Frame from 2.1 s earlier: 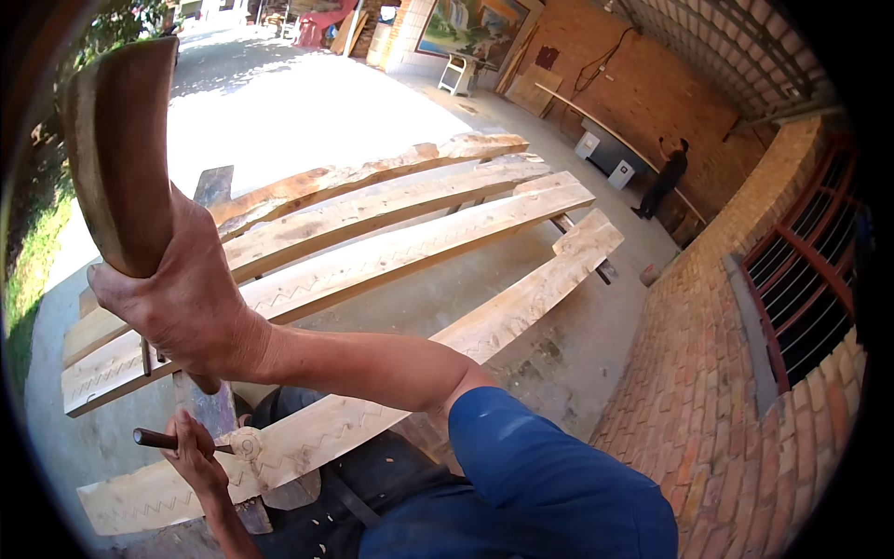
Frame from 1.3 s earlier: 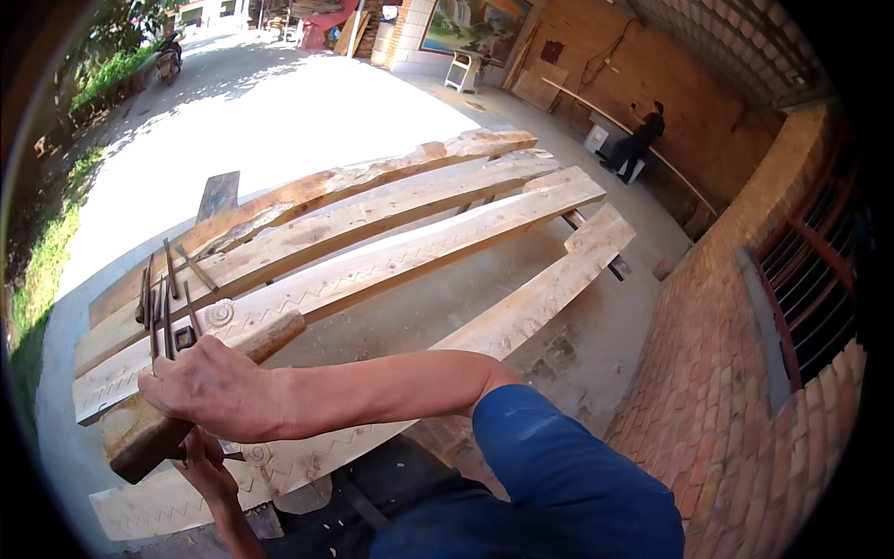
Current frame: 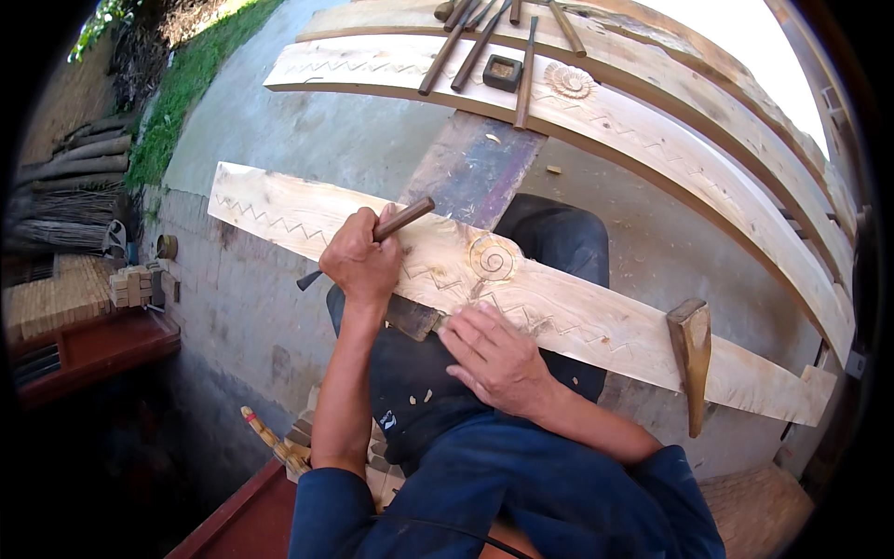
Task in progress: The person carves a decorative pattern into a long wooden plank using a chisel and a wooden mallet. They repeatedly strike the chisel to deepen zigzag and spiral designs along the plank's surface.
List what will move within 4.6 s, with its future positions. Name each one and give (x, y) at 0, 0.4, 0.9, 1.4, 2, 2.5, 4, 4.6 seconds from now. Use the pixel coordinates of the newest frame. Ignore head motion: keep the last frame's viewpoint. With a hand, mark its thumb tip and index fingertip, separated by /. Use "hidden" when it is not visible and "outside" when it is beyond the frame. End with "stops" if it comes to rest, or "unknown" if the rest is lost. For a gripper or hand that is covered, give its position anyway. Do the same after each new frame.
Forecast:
wooden mallet: (691, 356) (691, 356) (694, 360) (690, 353) (689, 350) (688, 353) hidden (634, 119)
wooden-handled chisel: (367, 242) (363, 246) (322, 276) (346, 267) (355, 262) (360, 262) (449, 214) (463, 222)
left hand: (389, 207)/(374, 233) (379, 211)/(367, 241) (333, 226)/(350, 267) (315, 217)/(365, 265) (326, 213)/(369, 260) (332, 211)/(373, 261) (493, 189)/(476, 238) (529, 213)/(485, 251)
right hand: (454, 372)/(448, 333) (474, 343)/(470, 311) (683, 343)/(715, 318) (676, 348)/(718, 320) stops

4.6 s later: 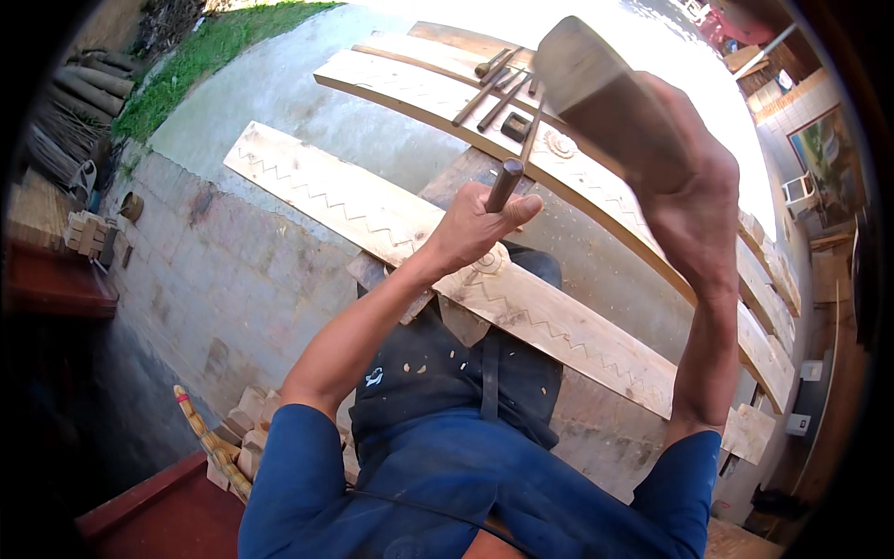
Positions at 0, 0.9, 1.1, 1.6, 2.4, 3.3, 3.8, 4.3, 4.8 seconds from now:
wooden mallet: (629, 126) (688, 189) (661, 223) (643, 225) (633, 197) (657, 180) (613, 261) (594, 243) (756, 168)
wooden-handled chisel: (494, 204) (428, 174) (461, 189) (471, 196) (497, 223) (401, 205) (405, 209) (430, 211) (484, 211)
left hand: (545, 202)/(500, 233) (460, 141)/(441, 197) (498, 166)/(473, 216) (511, 179)/(480, 223) (538, 219)/(497, 247) (417, 173)/(417, 219) (409, 167)/(416, 220) (457, 178)/(448, 228) (518, 195)/(490, 231)
right hand: (639, 158)/(645, 102) (636, 203)/(646, 187) (628, 230)/(631, 215) (610, 235)/(615, 223) (602, 219)/(625, 182) (648, 205)/(665, 166) (587, 276)/(601, 259) (575, 262)/(591, 230) (752, 122)/(753, 91)

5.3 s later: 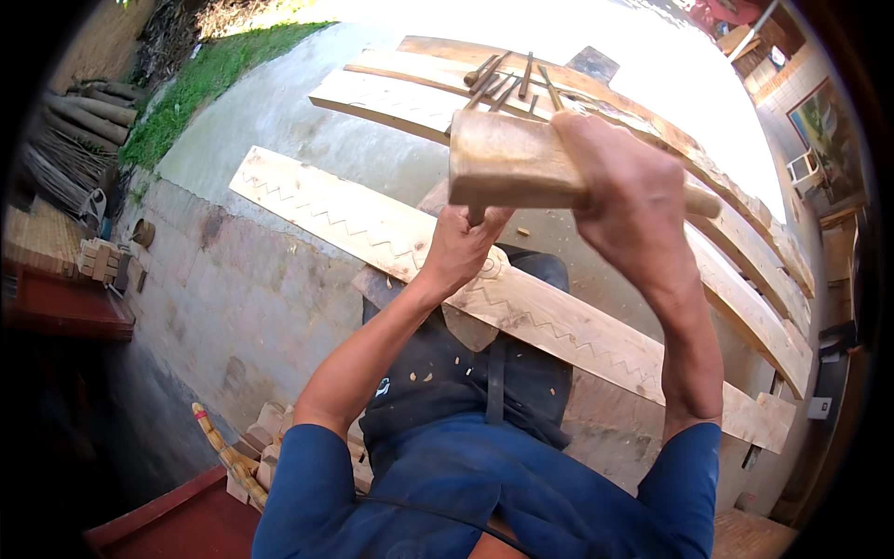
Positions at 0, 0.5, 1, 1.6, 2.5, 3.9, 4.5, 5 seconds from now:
wooden mallet: (559, 170) (613, 312) (598, 324) (586, 315) (604, 319) (607, 320) (597, 168) (602, 148)
wooden-handled chisel: (474, 226) (465, 206) (479, 69) (497, 91) (425, 202) (455, 232) (482, 224) (468, 235)
left hand: (514, 198)/(487, 234) (485, 179)/(472, 226) (495, 43)/(487, 77) (508, 66)/(493, 94) (436, 157)/(428, 215) (493, 211)/(468, 251) (517, 212)/(490, 246) (514, 220)/(486, 253)
right hand: (603, 157)/(601, 108) (591, 321)/(596, 321) (579, 328)/(585, 327) (570, 320)/(587, 301) (587, 308)/(590, 314) (589, 311)/(594, 312) (614, 189)/(628, 169) (609, 173)/(615, 123)

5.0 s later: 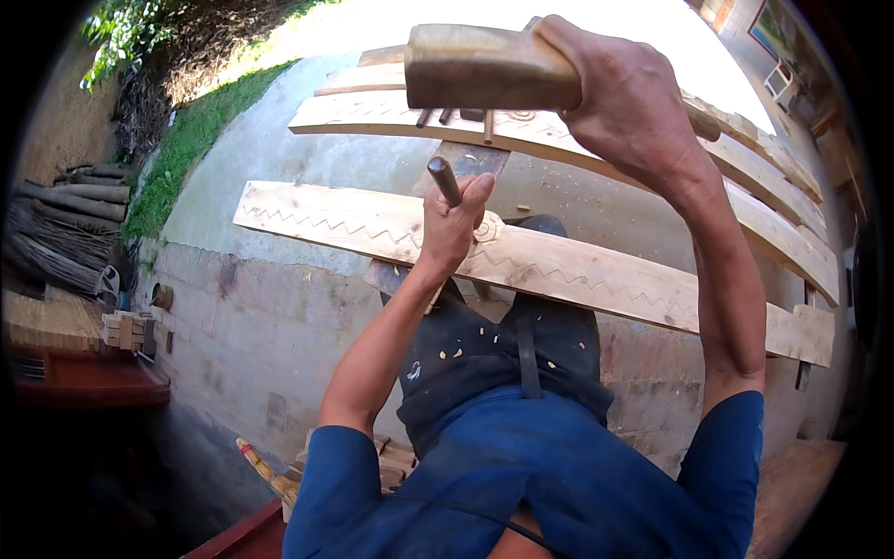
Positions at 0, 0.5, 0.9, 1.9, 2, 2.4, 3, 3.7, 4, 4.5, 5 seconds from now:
wooden mallet: (538, 77) (621, 107) (588, 245) (588, 244) (589, 245) (587, 243) (543, 173) (555, 26) (513, 63) (589, 148) (582, 154)
wooden-handled chisel: (454, 198) (413, 188) (389, 198) (419, 221) (422, 224) (421, 229) (430, 203) (443, 198) (407, 198) (411, 207) (434, 205)
left hand: (492, 174)/(475, 211) (438, 159)/(433, 200) (376, 161)/(389, 210) (434, 205)/(421, 242) (438, 210)/(422, 244) (437, 217)/(423, 249) (461, 179)/(452, 223) (473, 174)/(459, 214) (409, 163)/(413, 209) (407, 166)/(422, 217) unknown
right hand: (553, 96)/(541, 52) (578, 131)/(591, 120) (566, 253)/(574, 250) (567, 252)/(575, 252) (567, 252)/(576, 252) (567, 251)/(575, 253) (548, 193)/(550, 155) (497, 67)/(495, 43) (535, 106)/(545, 68) (559, 182)/(569, 149) (554, 189)/(563, 147)

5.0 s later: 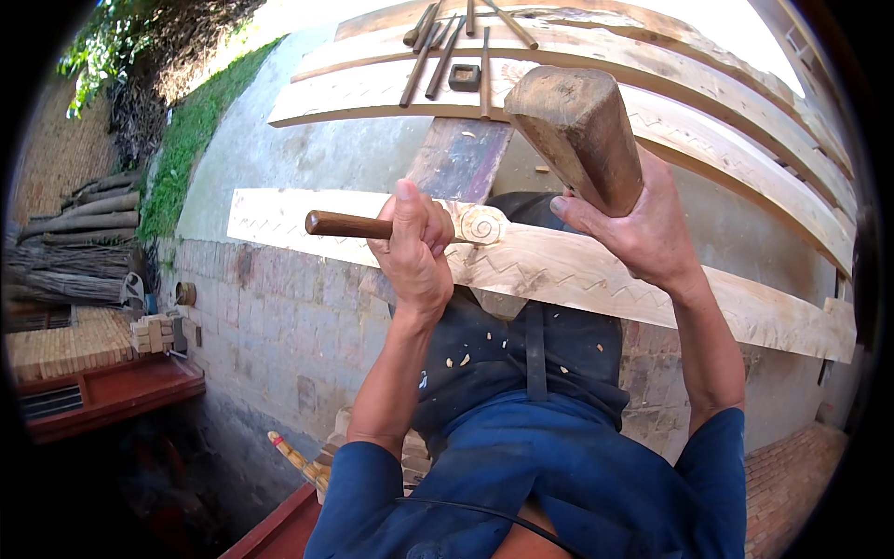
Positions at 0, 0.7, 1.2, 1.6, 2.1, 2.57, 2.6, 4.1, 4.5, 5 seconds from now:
wooden mallet: (594, 154) (607, 94) hidden (680, 77) (629, 252) (627, 253) (627, 254) (762, 148) (633, 256) (629, 263)
wooden-handled chisel: (409, 229) (447, 221) (474, 207) (446, 225) (393, 233) (411, 219) (413, 219) (451, 215) (322, 215) (407, 25)
right hand: (556, 207)/(568, 142) (578, 141)/(589, 70) (679, 27)/outside (619, 140)/(636, 117) (603, 258)/(610, 265) (602, 262)/(610, 269) (602, 262)/(610, 269) (698, 178)/(708, 142) (610, 273)/(615, 271) (606, 280)/(611, 280)

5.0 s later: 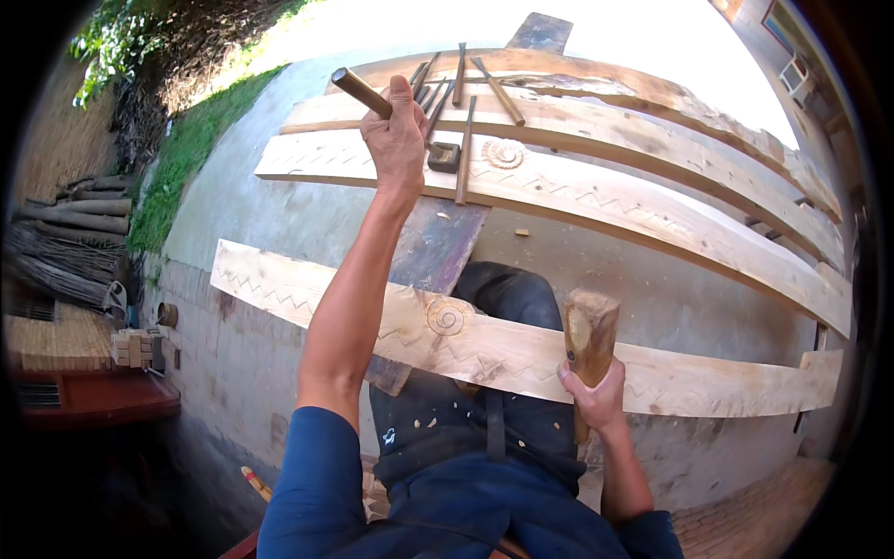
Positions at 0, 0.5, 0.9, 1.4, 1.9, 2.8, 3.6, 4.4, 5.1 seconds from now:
wooden mallet: (590, 352) (586, 357) (581, 352) (593, 353) (610, 348) (615, 339) (614, 335) (712, 263) (719, 362)
wooden-handled chisel: (387, 112) (472, 116) (442, 199) (502, 334) (525, 392) (531, 381) (531, 375) (500, 338) (525, 400)
left hand: (394, 78)/(403, 123) (499, 111)/(471, 134) (462, 189)/(454, 181) (547, 313)/(499, 325) (576, 394)/(537, 398) (583, 381)/(545, 386) (581, 369)/(538, 379) (517, 301)/(494, 335) (570, 392)/(526, 404)
right hand: (565, 368)/(570, 367) (561, 373)/(569, 364) (556, 377)/(569, 354) (566, 378)/(572, 367) (580, 366)/(586, 360) (585, 365)/(592, 358) (583, 371)/(600, 360) (713, 282)/(747, 236) (660, 354)/(693, 323)

